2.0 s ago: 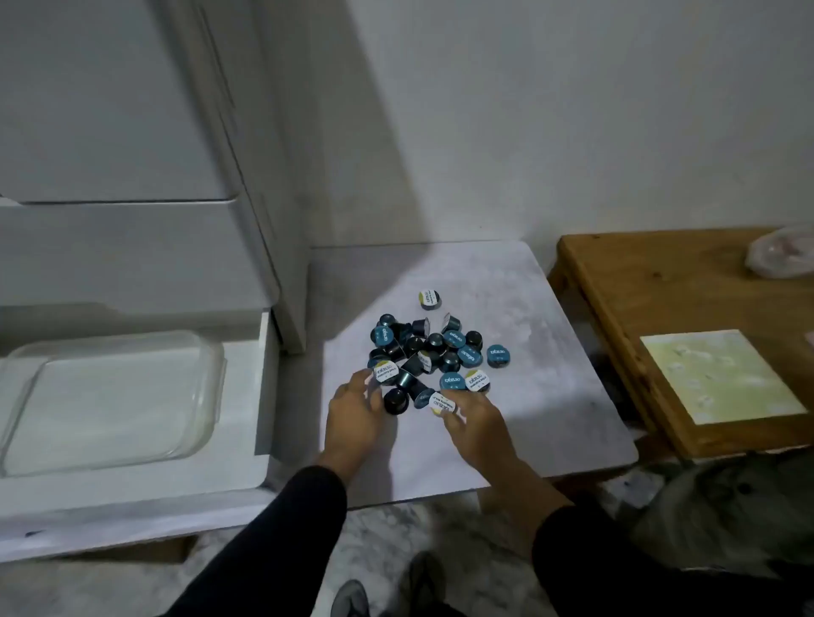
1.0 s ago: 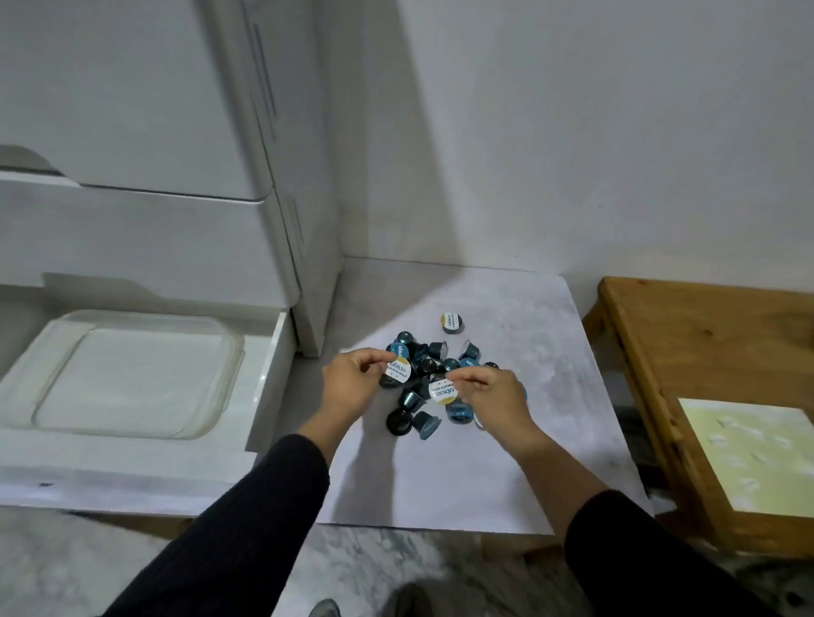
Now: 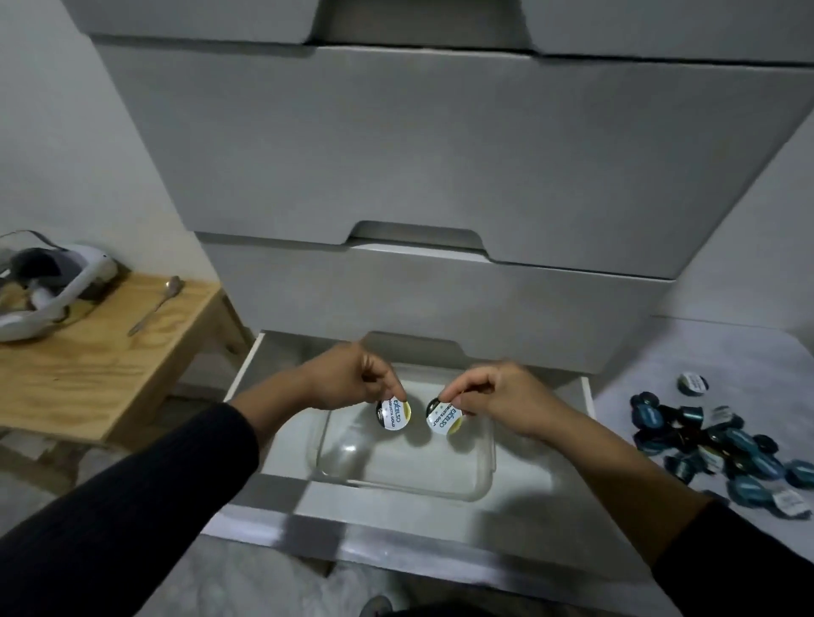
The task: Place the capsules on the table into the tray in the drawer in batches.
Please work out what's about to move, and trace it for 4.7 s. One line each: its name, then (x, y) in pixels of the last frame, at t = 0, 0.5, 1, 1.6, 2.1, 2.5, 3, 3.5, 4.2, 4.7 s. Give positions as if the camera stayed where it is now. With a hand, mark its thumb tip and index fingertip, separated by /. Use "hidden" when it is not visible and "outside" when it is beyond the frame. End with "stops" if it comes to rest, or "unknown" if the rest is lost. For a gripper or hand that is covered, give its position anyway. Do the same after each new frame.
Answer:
white-lidded coffee capsule: (393, 413) (327, 450) (326, 455) stops
white-lidded coffee capsule: (444, 416) (367, 449) (356, 460) stops
teal-lidded coffee capsule: (675, 499) (675, 499) (675, 499) (675, 499) (675, 499) (679, 500) (685, 501) (669, 501) (679, 501) (688, 512)
teal-lidded coffee capsule: (710, 505) (710, 505) (710, 505) (710, 505) (710, 505) (711, 506) (711, 508) (714, 522) stops
left hand: (382, 393)/(402, 402) (322, 422)/(339, 435) (327, 429)/(338, 438) (337, 412)/(343, 408) (397, 413)/(393, 374) (636, 459)/(630, 421) (715, 512)/(716, 483) (690, 496)/(698, 487) (684, 499)/(688, 490) (697, 511)/(696, 499)
right hand: (454, 404)/(441, 402) (378, 436)/(365, 435) (369, 451)/(360, 445) (368, 425)/(370, 410) (432, 426)/(444, 414) (664, 468)/(652, 436) (754, 514)/(716, 497) (738, 513)/(711, 503) (754, 516)/(725, 504) (757, 526)/(731, 516)

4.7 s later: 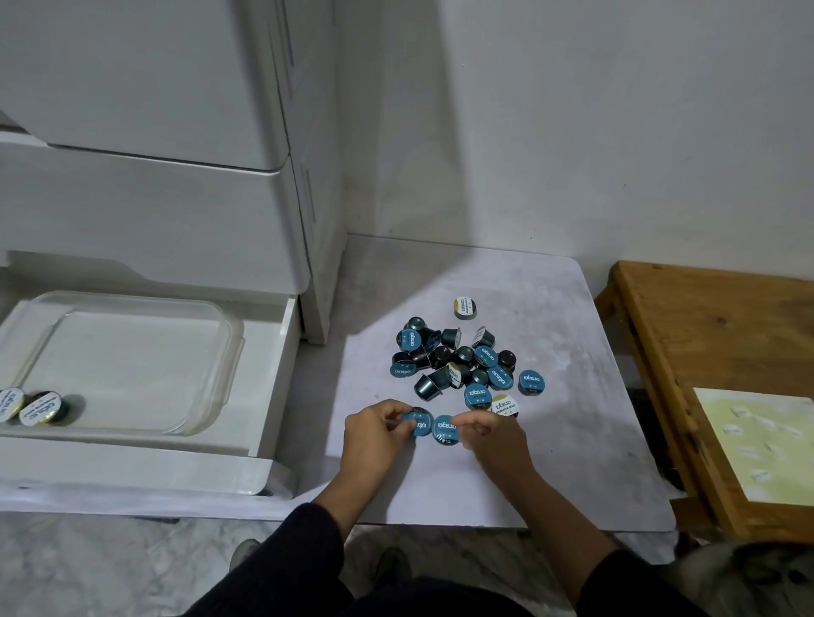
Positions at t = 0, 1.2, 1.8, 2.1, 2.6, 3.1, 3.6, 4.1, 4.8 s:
teal-lidded coffee capsule: (417, 422) (108, 348) (75, 404) stops
teal-lidded coffee capsule: (445, 430) (158, 342) (130, 403) (124, 411) (110, 411) stops
left hand: (412, 420)/(416, 410) (98, 324)/(117, 329) (68, 381)/(85, 388) (65, 387)/(85, 391) (63, 379)/(84, 376) (40, 354)/(42, 312) (192, 355)/(200, 306) (427, 405)/(432, 370) (432, 396)/(439, 395)
right hand: (466, 429)/(450, 423) (167, 322)/(135, 323) (138, 385)/(127, 385) (131, 390)/(123, 387) (108, 387)/(109, 382) (59, 354)/(98, 329) (266, 374)/(284, 355) (486, 423)/(495, 399) (511, 413)/(502, 407)

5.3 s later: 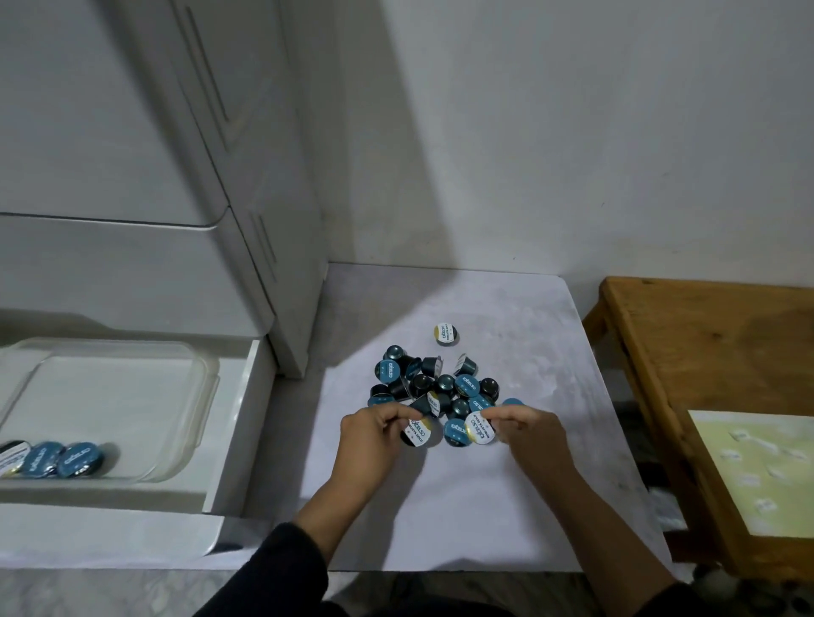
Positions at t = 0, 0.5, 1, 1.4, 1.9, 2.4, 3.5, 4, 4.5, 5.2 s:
white-lidded coffee capsule: (416, 431) (274, 371) (78, 418) (104, 446) (109, 462) stops
white-lidded coffee capsule: (480, 427) (318, 363) (104, 413) (127, 440) (134, 463) (142, 460) stops
teal-lidded coffee capsule: (380, 398) (380, 398) (380, 398) (380, 398) (380, 398) (380, 398) (380, 398) (377, 396) (391, 394) (77, 370)
teal-lidded coffee capsule: (457, 431) (457, 431) (457, 431) (457, 431) (457, 431) (457, 431) (457, 431) (451, 434) (438, 411) (129, 384)
left hand: (396, 420)/(418, 416) (252, 349)/(273, 354) (64, 395)/(78, 400) (91, 425)/(106, 428) (93, 444)/(106, 444) (86, 402)/(114, 383) (367, 428)/(382, 401) (378, 404)/(388, 388) (371, 394)/(385, 372) (28, 360)/(41, 350)
right hand: (500, 424)/(480, 416) (334, 337)/(305, 347) (108, 387)/(83, 397) (134, 415)/(114, 425) (137, 430)/(123, 438) (95, 411)/(125, 391) (446, 450)/(452, 418) (461, 434)/(454, 436) (455, 410)/(439, 402) (139, 374)/(93, 373)

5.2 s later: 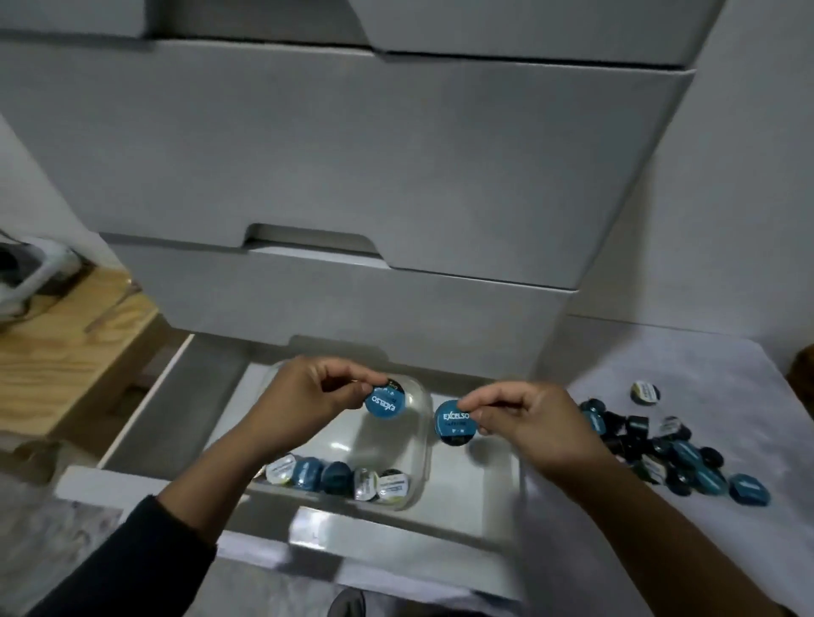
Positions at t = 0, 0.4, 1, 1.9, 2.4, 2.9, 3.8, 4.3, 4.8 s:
teal-lidded coffee capsule: (385, 399) (290, 429) (278, 433) (265, 434) (257, 435) stops
teal-lidded coffee capsule: (455, 421) (329, 428) (304, 434) (285, 438) stops
teal-lidded coffee capsule: (608, 445) (608, 445) (608, 445) (608, 445) (608, 445) (608, 445) (613, 444) (625, 434) (560, 415)
white-lidded coffee capsule: (653, 469) (653, 469) (653, 469) (653, 469) (653, 469) (652, 468) (651, 465) (665, 447) (616, 429)
left hand: (372, 390)/(387, 382) (281, 412)/(292, 415) (260, 409)/(277, 414) (254, 418)/(267, 404) (335, 448)/(331, 389) (626, 477)/(616, 436) (615, 447)/(614, 455) (609, 428)/(625, 419) (544, 400)/(573, 396)
right hand: (470, 414)/(459, 411) (342, 419)/(324, 417) (312, 430)/(304, 425) (284, 419)/(299, 400) (353, 440)/(369, 423) (633, 483)/(635, 449) (664, 468)/(649, 463) (688, 439)/(674, 432) (629, 414)/(618, 412)

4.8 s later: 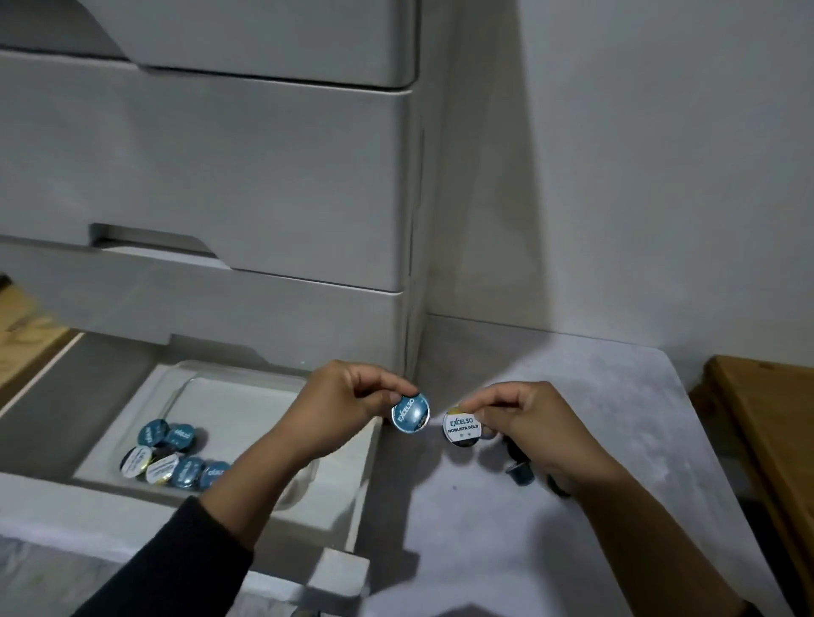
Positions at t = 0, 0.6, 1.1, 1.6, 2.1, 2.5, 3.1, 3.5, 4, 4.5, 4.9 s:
teal-lidded coffee capsule: (410, 412) (209, 418) (207, 437) stops
white-lidded coffee capsule: (463, 426) (237, 428) (241, 444) (229, 448) stops
teal-lidded coffee capsule: (485, 425) (485, 425) (485, 425) (485, 425) (485, 425) (485, 425) (485, 425) (486, 425) (483, 430) (494, 441) (384, 436)
teal-lidded coffee capsule: (520, 472) (520, 472) (520, 472) (520, 472) (520, 472) (520, 472) (520, 472) (513, 473) (520, 484) (531, 453) (433, 425)
left hand: (396, 398)/(416, 394) (204, 403)/(216, 403) (201, 418)/(214, 421) (198, 427)/(211, 425) (178, 402)/(195, 381) (195, 452)/(190, 376) (457, 464)/(458, 427) (482, 437)/(487, 420) (480, 433)/(490, 421) (480, 421)/(500, 421) (376, 412)/(395, 413)
right hand: (476, 412)/(461, 409) (254, 413)/(227, 416) (258, 432)/(245, 430) (243, 444)/(243, 428) (212, 415)/(235, 398) (218, 425)/(253, 423) (495, 483)/(499, 464) (506, 472)/(510, 468) (531, 489)/(522, 485) (550, 442)/(538, 436) (443, 406)/(426, 402)

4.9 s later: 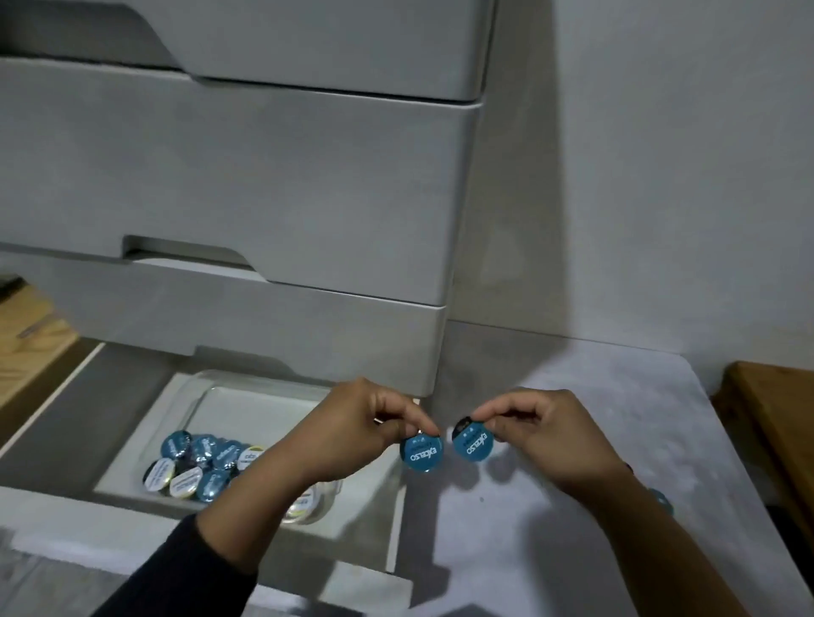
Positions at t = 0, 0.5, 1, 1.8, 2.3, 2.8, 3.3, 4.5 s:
teal-lidded coffee capsule: (421, 450) (285, 438) (288, 459) (281, 462) stops
teal-lidded coffee capsule: (473, 440) (305, 446) (310, 460) (304, 469) stops
teal-lidded coffee capsule: (548, 457) (548, 457) (548, 457) (548, 457) (548, 457) (548, 457) (548, 457) (538, 484)
left hand: (416, 427)/(438, 429) (268, 423)/(284, 421) (275, 439)/(289, 443) (266, 431)/(280, 404) (326, 454)/(328, 396) (546, 509)/(541, 472) (552, 463)/(558, 440) (545, 484)/(549, 472)
right hand: (485, 421)/(470, 417) (307, 423)/(293, 427) (319, 438)/(302, 444) (274, 444)/(292, 434) (362, 457)/(379, 444) (594, 519)/(600, 488) (593, 510)/(590, 476) (586, 501)/(575, 484)

